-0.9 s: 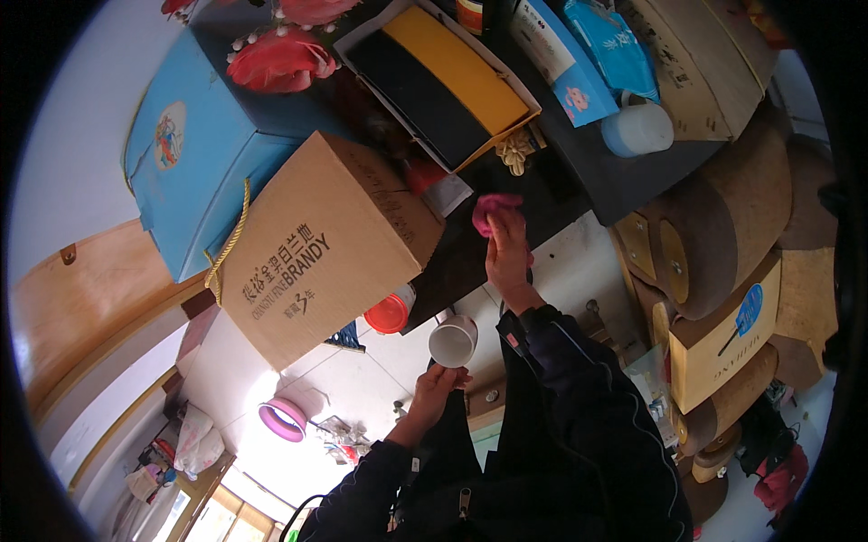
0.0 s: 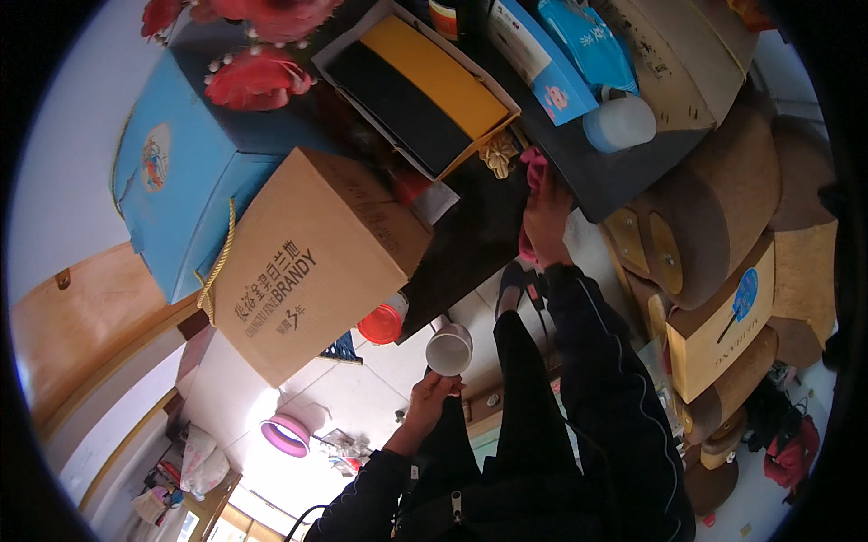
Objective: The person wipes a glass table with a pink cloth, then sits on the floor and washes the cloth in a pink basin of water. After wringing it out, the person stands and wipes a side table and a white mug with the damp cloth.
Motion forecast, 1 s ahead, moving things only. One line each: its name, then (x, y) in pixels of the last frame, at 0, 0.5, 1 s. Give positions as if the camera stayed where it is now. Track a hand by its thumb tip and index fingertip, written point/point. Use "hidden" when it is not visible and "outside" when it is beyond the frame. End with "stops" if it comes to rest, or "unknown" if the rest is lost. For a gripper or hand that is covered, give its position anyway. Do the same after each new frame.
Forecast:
pink cloth: (533, 183) (506, 208) (548, 297)
white mug: (449, 350) (460, 344) (470, 309)
left hand: (447, 375)/(458, 375) (457, 371)/(467, 369) (466, 336)/(475, 333)
right hand: (533, 197)/(542, 169) (508, 229)/(505, 210) (568, 270)/(557, 258)

